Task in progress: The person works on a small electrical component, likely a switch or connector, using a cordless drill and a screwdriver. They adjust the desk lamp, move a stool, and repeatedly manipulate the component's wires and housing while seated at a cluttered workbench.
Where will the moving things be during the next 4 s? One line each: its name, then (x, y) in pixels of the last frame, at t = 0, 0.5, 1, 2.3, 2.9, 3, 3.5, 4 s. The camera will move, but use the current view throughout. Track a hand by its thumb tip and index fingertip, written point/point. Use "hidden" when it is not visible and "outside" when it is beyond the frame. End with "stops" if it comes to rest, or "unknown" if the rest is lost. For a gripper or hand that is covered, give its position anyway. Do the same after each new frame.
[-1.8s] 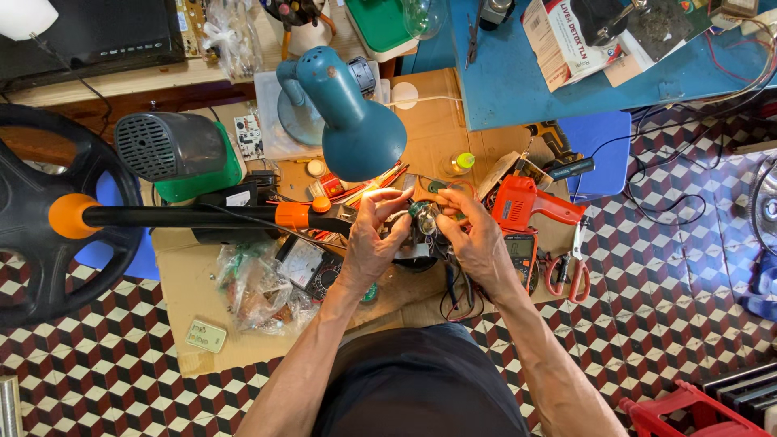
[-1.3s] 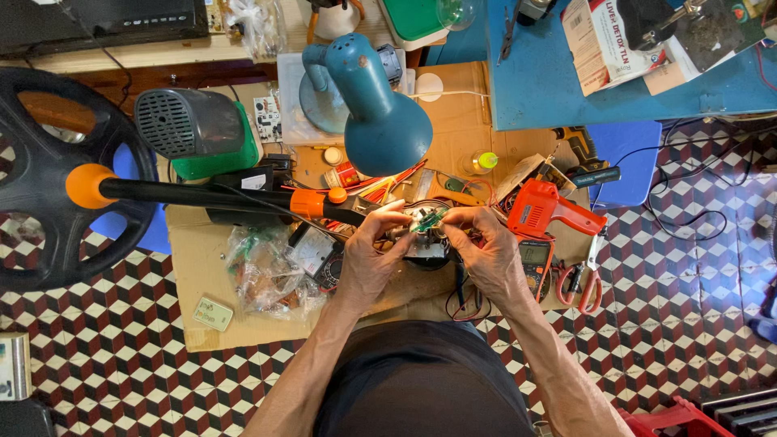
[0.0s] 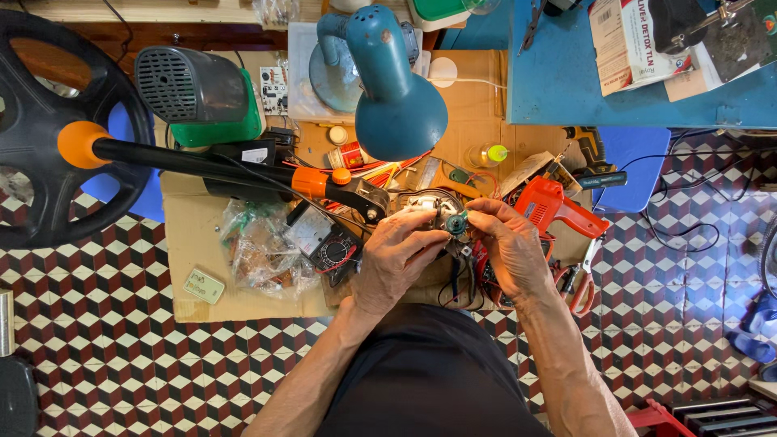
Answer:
small green rotary switch with wires: (455, 225) (456, 227) (459, 227) (445, 205) (448, 196) (450, 196) (447, 194) (441, 202)
left hand: (443, 247)/(443, 232) (446, 249)/(436, 229) (446, 246)/(437, 232) (433, 202)/(438, 189) (440, 191)/(446, 185) (439, 192)/(446, 186) (446, 200)/(450, 193) (448, 207)/(440, 191)
right hand: (477, 216)/(473, 207) (478, 219)/(473, 210) (480, 216)/(475, 210) (468, 198)/(464, 201) (471, 199)/(470, 205) (469, 199)/(468, 207) (469, 194)/(463, 204) (444, 230)/(456, 209)

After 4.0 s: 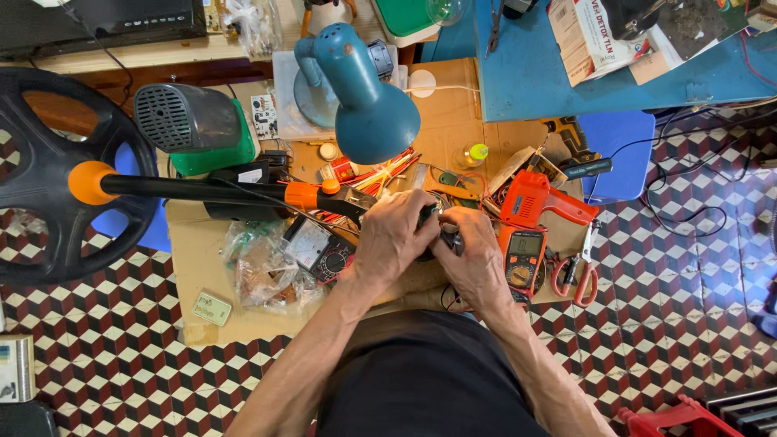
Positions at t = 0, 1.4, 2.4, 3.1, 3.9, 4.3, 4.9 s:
teal desk lamp: (358, 97) (358, 97) outside outside outside outside outside
small green rotary switch with wires: (431, 211) (385, 233) (379, 199) (376, 209) (383, 186) (375, 146) hidden
left hand: (438, 216)/(428, 201) (403, 231)/(384, 228) (400, 202)/(378, 193) (397, 216)/(375, 204) (399, 190)/(385, 180) (387, 154)/(376, 138) (476, 74)/outside
right hand: (436, 238)/(446, 217) (403, 123)/(399, 111) outside outside outside outside outside

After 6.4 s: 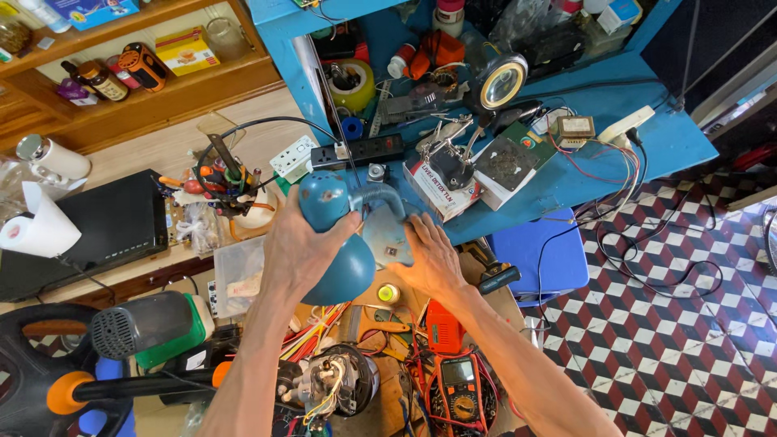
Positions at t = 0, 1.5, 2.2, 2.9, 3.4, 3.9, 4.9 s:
teal desk lamp: (346, 237) (377, 241) (408, 226) stops
left hand: (356, 218)/(330, 200) (358, 256)/(323, 221) outside outside outside outside (766, 398)/(726, 379)
right hand: (394, 267)/(408, 221) (403, 286)/(416, 245) (424, 436)/(433, 414) outside outside outside (734, 300)/(714, 306)

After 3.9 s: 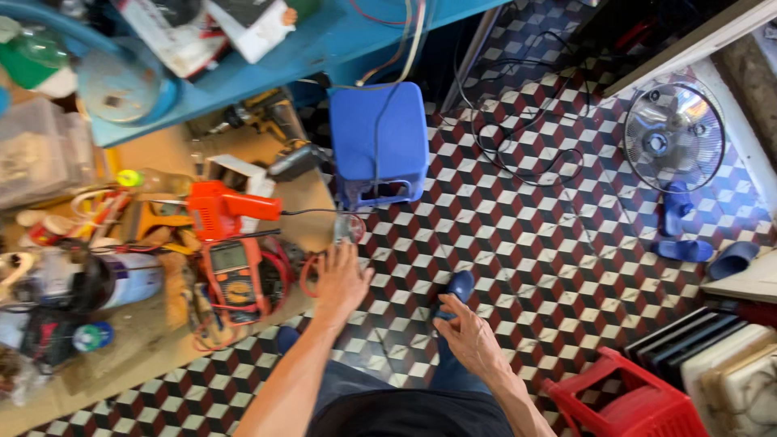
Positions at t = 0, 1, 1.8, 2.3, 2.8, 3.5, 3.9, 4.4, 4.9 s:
blue plastic stool: (379, 140) (379, 140) (418, 98) (455, 91) (467, 144) stops
small black plastic housing: hidden hidden hidden hidden hidden (277, 114) (277, 114) (290, 106) (302, 154)
left hand: (370, 268)/(350, 240) (413, 183)/(391, 176) (410, 159)/(384, 155) (419, 170)/(420, 179) (399, 176)/(391, 181) (316, 142)/(284, 126) (272, 136)/(255, 124) (267, 138)/(251, 127) (274, 145)/(261, 133)
right hand: (437, 319)/(443, 294) (420, 102)/(422, 110) (454, 69)/(454, 67) (483, 95)/(496, 68) (416, 154)/(410, 139) (311, 133)/(306, 117) (302, 122)/(295, 105) (315, 112)/(303, 87) (301, 130)/(303, 117)

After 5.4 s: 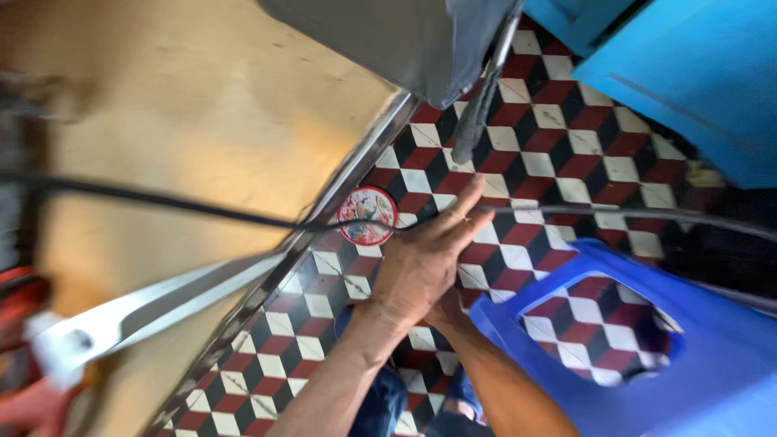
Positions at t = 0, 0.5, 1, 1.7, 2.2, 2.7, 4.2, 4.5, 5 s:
yellow and black cordless drill: (395, 42) (395, 42) (395, 42) (395, 42) (395, 42) (395, 42) (395, 42) (395, 42) (415, 44)
small black plastic housing: (441, 327) outside hidden hidden hidden hidden hidden hidden hidden
left hand: (450, 245)/(490, 214) outside outside unknown
right hand: (406, 284)/(410, 252) outside outside unknown

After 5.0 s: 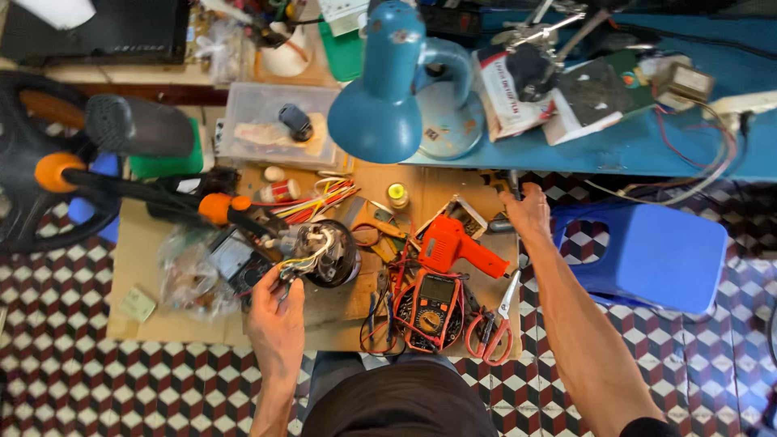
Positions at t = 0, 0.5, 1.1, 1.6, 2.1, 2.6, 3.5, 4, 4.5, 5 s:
yellow and black cordless drill: (507, 200) (535, 178) (629, 266) (564, 304) (498, 286) (484, 285) (483, 283) (482, 282) (479, 288) (481, 290)
small green rotary switch with wires: (288, 273) (318, 276) (333, 267) (332, 260) (340, 272) (346, 275) (351, 278) (352, 282) stops
left hand: (303, 282)/(288, 263) (307, 295)/(293, 277) (321, 294)/(310, 272) (320, 292)/(307, 267) (327, 297)/(305, 276) (326, 301)/(310, 280) (329, 306)/(312, 279) stops
right hand: (506, 192)/(530, 185) (522, 182)/(539, 181) (623, 298)/(634, 303) (552, 331)/(537, 309) (465, 315)/(465, 297) (451, 310)/(447, 288) (451, 310)/(449, 297) (451, 315)/(447, 299) (443, 321)/(439, 308) (447, 321)/(444, 310)

